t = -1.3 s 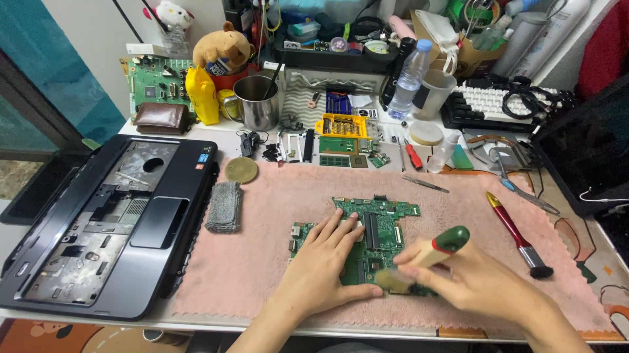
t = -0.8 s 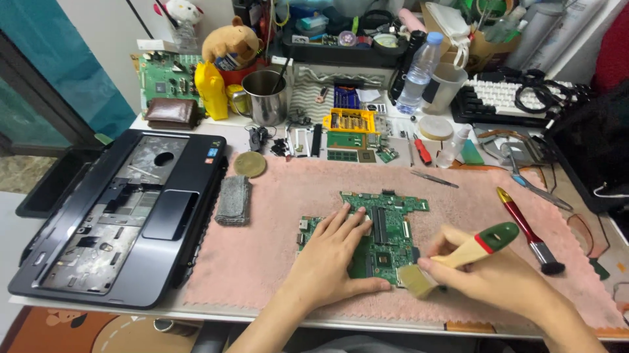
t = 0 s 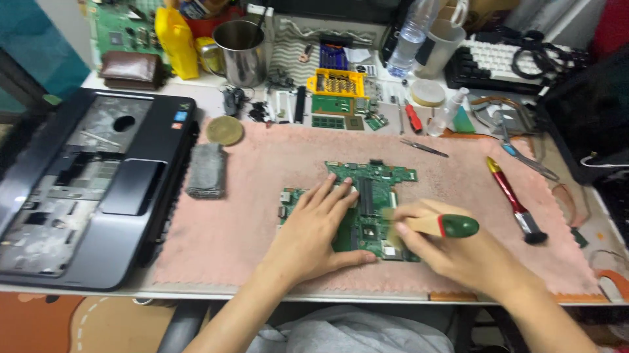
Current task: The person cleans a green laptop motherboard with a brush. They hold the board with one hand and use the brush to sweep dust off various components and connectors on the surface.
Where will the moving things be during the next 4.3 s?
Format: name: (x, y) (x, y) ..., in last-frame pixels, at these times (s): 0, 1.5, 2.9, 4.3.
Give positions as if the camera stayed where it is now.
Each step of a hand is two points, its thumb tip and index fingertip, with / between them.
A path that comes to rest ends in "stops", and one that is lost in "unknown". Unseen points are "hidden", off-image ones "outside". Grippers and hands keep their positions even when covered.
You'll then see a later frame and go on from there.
wooden paintbrush with green-tipped handle: (428, 226) (409, 207) (407, 200) (422, 228)
right hand: (401, 232)/(402, 244) (405, 217)/(401, 226) (391, 219)/(379, 210) (410, 246)/(410, 247)

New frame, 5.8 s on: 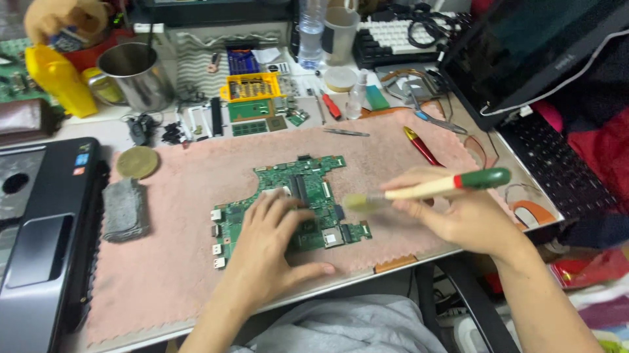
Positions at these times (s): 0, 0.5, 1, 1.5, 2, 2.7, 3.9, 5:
wooden paintbrush with green-tipped handle: (425, 190) (445, 178) (383, 206) (377, 202) (392, 206) (397, 199) (343, 216) (335, 160)
left hand: (336, 276)/(315, 215) (389, 290)/(369, 294) (322, 245)/(297, 188) (321, 245)/(296, 193) (321, 245)/(294, 193) (322, 246)/(293, 194) (320, 247)/(292, 193) (318, 249)/(280, 189)
right hand: (395, 208)/(381, 194) (414, 191)/(405, 176) (366, 219)/(365, 216) (360, 212)/(360, 226) (375, 219)/(372, 220) (375, 213)/(374, 222) (327, 232)/(351, 233) (322, 171)/(323, 175)

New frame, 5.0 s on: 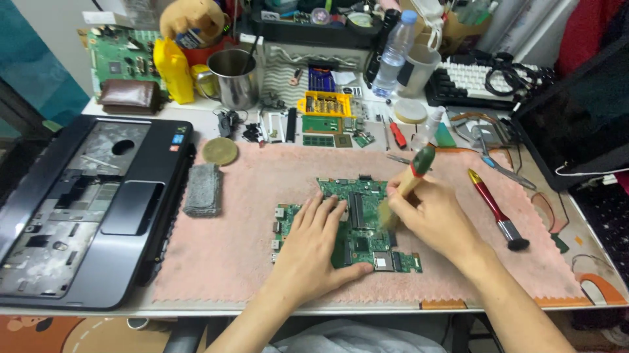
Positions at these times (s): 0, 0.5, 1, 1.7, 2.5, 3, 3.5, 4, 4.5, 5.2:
wooden paintbrush with green-tipped handle: (405, 187) (398, 189) (401, 184) (397, 169) (397, 172) (390, 165) (384, 163) (370, 172) (403, 190) (397, 201)
left hand: (371, 268)/(345, 203) (370, 269)/(348, 210) (368, 273)/(346, 213) (367, 271)/(347, 212) (369, 271)/(348, 212) (370, 271)/(350, 211) (370, 271)/(349, 211) (368, 273)/(348, 211) (367, 274)/(347, 213) (271, 290)/(274, 201)
right hand: (391, 194)/(389, 199) (379, 196)/(377, 203) (383, 190)/(378, 193) (382, 178)/(380, 180) (377, 180)/(377, 181) (373, 169)/(370, 173) (370, 166)/(368, 172) (354, 182)/(358, 188) (387, 198)/(385, 201) (361, 205)/(355, 206)

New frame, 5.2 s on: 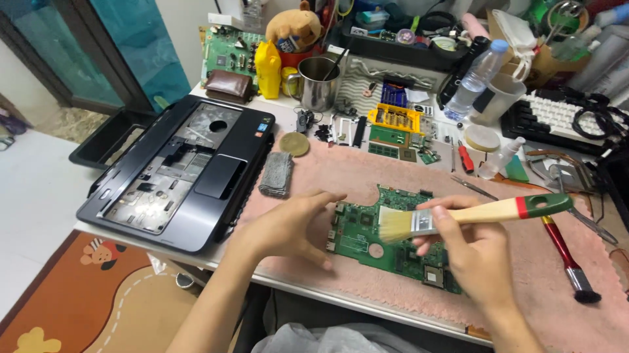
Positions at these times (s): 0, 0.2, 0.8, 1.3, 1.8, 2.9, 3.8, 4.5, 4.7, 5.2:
wooden paintbrush with green-tipped handle: (472, 215) (415, 225) (376, 224) (384, 222) (388, 220) (441, 240) (452, 240) (466, 237) (477, 242) (490, 256)
left hand: (330, 272)/(345, 194) (329, 266)/(344, 196) (329, 262)/(346, 199) (327, 259)/(344, 198) (338, 258)/(344, 203) stops
right hand: (433, 211)/(425, 212) (383, 223)/(378, 220) (350, 227)/(347, 224) (357, 225)/(355, 226) (363, 224)/(359, 223) (423, 243)/(420, 243) (437, 241)/(432, 239) (443, 241)/(442, 252) (453, 243)/(449, 255) (462, 258)/(454, 256)

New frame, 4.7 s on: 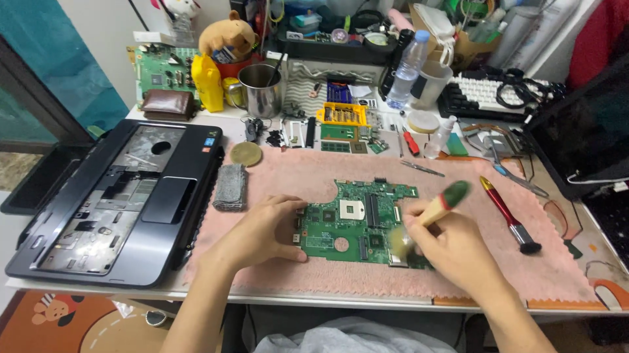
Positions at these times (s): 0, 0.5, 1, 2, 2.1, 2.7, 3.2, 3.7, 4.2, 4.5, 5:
wooden paintbrush with green-tipped handle: (428, 217) (442, 228) (452, 231) (402, 210) (424, 212) (404, 204) (315, 207) (357, 208) (435, 213) (431, 213) (426, 212)
right hand: (407, 222)/(406, 234) (417, 235)/(411, 234) (439, 241)/(434, 240) (385, 218)/(382, 219) (406, 216)/(404, 219) (371, 208)/(369, 203) (299, 212)/(301, 216) (343, 215)/(349, 217) (416, 220)/(418, 221) (416, 218)/(420, 221) (416, 213)/(423, 222)

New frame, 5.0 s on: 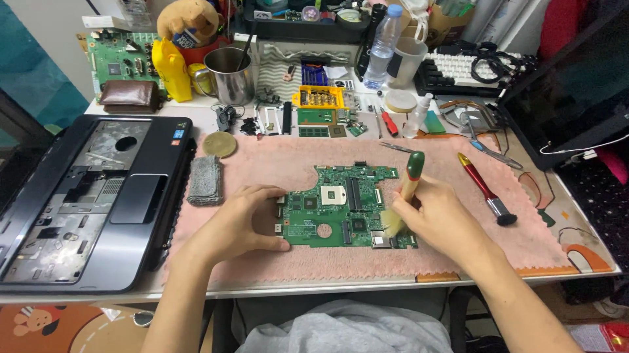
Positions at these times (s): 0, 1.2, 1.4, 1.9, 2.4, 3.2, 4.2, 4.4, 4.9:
wooden paintbrush with green-tipped handle: (405, 193) (381, 178) (401, 177) (354, 161) (306, 165) (297, 183) (314, 165) (314, 154) (327, 171)
left hand: (285, 251)/(284, 194) (282, 253)/(282, 197) (282, 251)/(283, 197) (282, 253)/(281, 186) (281, 256)/(271, 176) (284, 257)/(273, 178) (308, 257)/(298, 175) (306, 257)/(290, 167) (330, 259)/(306, 166)
right hand: (395, 194)/(402, 203) (368, 185)/(366, 185) (389, 187)/(387, 186) (329, 166)/(328, 164) (291, 179)/(287, 176) (291, 200)/(288, 194) (303, 175)/(302, 167) (302, 162)/(303, 160) (317, 180)/(314, 173)

